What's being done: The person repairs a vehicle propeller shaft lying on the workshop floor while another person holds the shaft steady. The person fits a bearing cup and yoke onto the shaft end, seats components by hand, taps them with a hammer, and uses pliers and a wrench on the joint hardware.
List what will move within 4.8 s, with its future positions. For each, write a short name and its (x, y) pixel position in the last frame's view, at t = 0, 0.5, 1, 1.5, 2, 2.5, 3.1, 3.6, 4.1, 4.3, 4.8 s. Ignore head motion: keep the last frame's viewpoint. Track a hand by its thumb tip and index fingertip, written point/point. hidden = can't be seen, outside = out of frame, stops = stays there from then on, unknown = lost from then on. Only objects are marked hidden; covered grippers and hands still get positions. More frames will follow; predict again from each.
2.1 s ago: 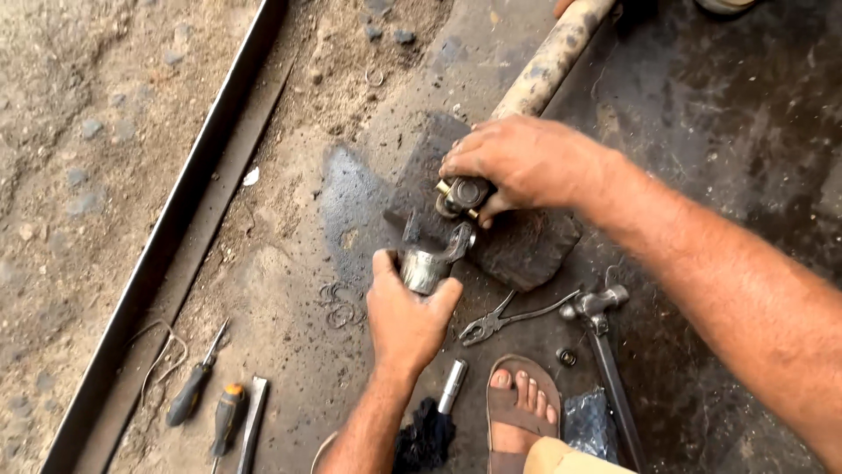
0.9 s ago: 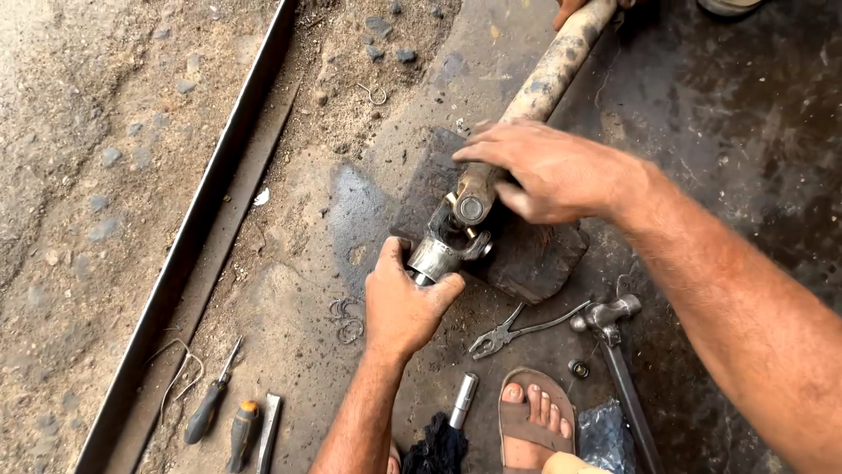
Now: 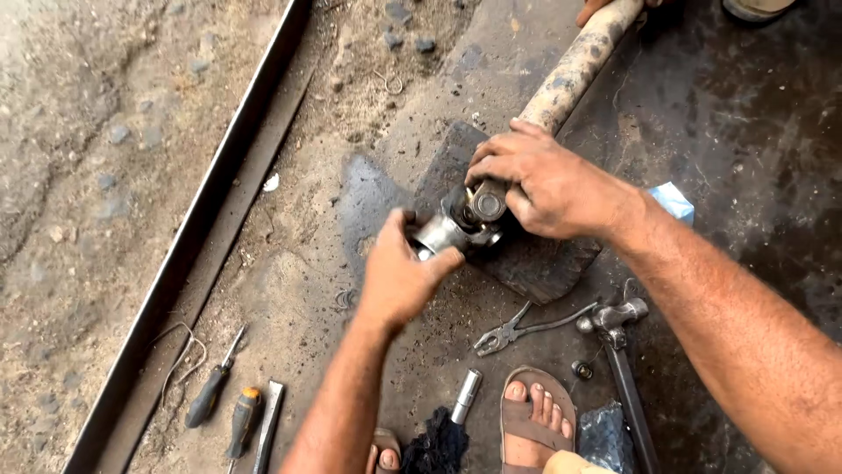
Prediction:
forked steel yoke: (446, 232) (464, 245) (462, 246) (461, 241) (460, 239) (475, 251) (467, 290) (452, 274) (449, 257) (456, 259) (466, 268)
long rusty propeller shaft: (566, 79) (570, 82) (566, 84) (564, 90) (560, 93) (548, 113) (550, 104) stops
left hand: (457, 255)/(425, 220) (484, 263)/(445, 236) (486, 260)/(439, 234) (486, 252)/(442, 229) (481, 251)/(439, 225) (499, 268)/(459, 236) (483, 312)/(448, 278) (471, 289)/(439, 263) (470, 272)/(437, 244) (477, 279)/(440, 242) (484, 288)/(458, 254)
right hand: (520, 193)/(469, 181) (513, 193)/(470, 186) (514, 200)/(467, 193) (511, 199)/(470, 190) (521, 191)/(476, 177) (546, 181)/(520, 149) (540, 234)/(533, 209) (537, 239)/(521, 208) (528, 250)/(512, 210) (528, 250)/(508, 217) (528, 227)/(522, 206)

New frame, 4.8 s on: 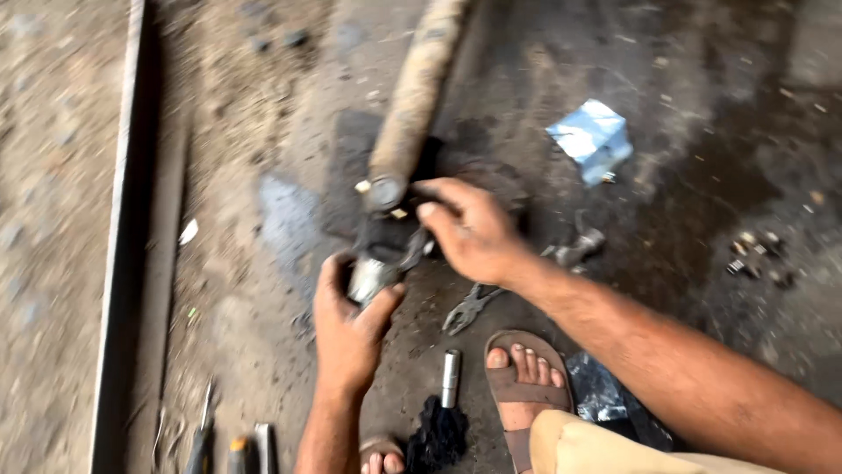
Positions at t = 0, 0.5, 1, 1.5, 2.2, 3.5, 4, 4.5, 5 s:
forked steel yoke: (378, 270) (369, 272) (365, 269) (361, 261) (360, 258) (333, 257) (311, 264) (324, 261) (327, 250)
long rusty propeller shaft: (425, 68) (425, 68) (425, 68) (425, 68) (425, 68) (396, 36) (375, 49) (379, 51) (379, 57)
left hand: (398, 286)/(367, 256) (388, 291)/(354, 259) (384, 285)/(351, 255) (382, 278)/(342, 249) (387, 270)/(345, 253) (358, 267)/(313, 251) (336, 272)/(294, 253) (352, 272)/(294, 243) (360, 262)/(292, 206)
right hand: (426, 207)/(420, 185) (429, 210)/(413, 183) (419, 210)/(405, 184) (430, 214)/(416, 193) (414, 209)/(405, 196) (346, 176)/(335, 182) (362, 194)/(327, 183) (388, 224)/(313, 173) (386, 230)/(317, 167)

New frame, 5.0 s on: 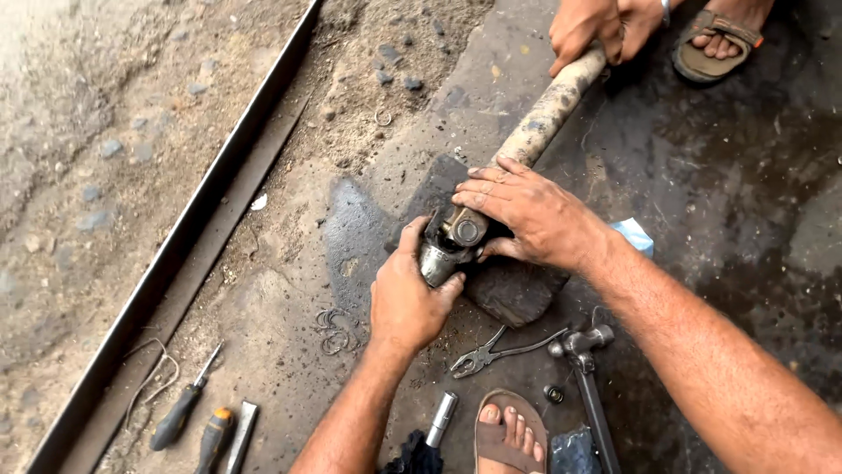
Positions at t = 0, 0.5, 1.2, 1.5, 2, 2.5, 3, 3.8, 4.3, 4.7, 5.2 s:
forked steel yoke: (438, 261) (441, 253) (482, 279) (487, 298) (466, 294) (460, 286) (469, 283) (454, 287) (446, 277) stops
long rusty propeller shaft: (538, 128) (543, 128) (570, 117) (573, 117) (554, 125) (561, 111) (560, 114) (562, 102) (547, 107) (544, 109) (537, 114)
left hand: (462, 280)/(422, 216) (464, 281)/(429, 216) (516, 290)/(472, 249) (507, 294)/(470, 266) (471, 283)/(467, 297) (467, 274)/(462, 290) (475, 272)/(468, 287) (460, 276)/(456, 288) (453, 265)/(448, 276) (455, 269)/(451, 278) (464, 278)/(437, 245)
right hand: (490, 261)/(457, 193) (532, 182)/(553, 137) (531, 136)/(547, 152) (520, 159)/(566, 157) (502, 163)/(567, 151) (504, 163)/(555, 148) (505, 164)/(551, 151) (501, 158)/(565, 134) (493, 152)/(556, 137) (493, 153)/(554, 127) (488, 157)/(553, 131)

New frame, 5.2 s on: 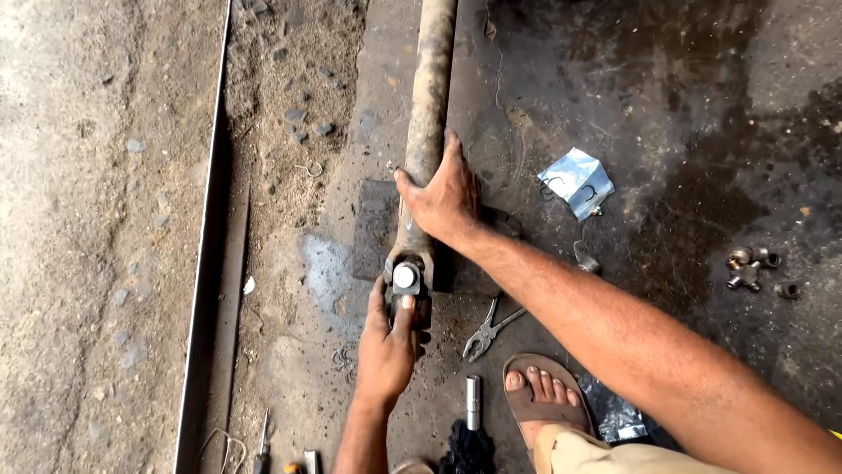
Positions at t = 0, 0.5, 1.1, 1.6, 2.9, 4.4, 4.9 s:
long rusty propeller shaft: (428, 122) (423, 126) (428, 135) (442, 131) (426, 135) (386, 146) (386, 146)
ball-peen hammer: (605, 317) (605, 317) (605, 317) (605, 317) (605, 317) (632, 355) (465, 429)
left hand: (409, 298)/(386, 275) (444, 285)/(376, 275) (445, 286)/(383, 279) (459, 294)/(391, 288) (410, 268)/(407, 278) (404, 281)/(400, 281) (406, 287)/(389, 283)
right hand: (399, 179)/(451, 129) (402, 175)/(453, 132) (404, 175)/(454, 136) (407, 176)/(458, 134) (407, 178)/(450, 146) (602, 276)/(647, 210) (458, 383)/(470, 303)

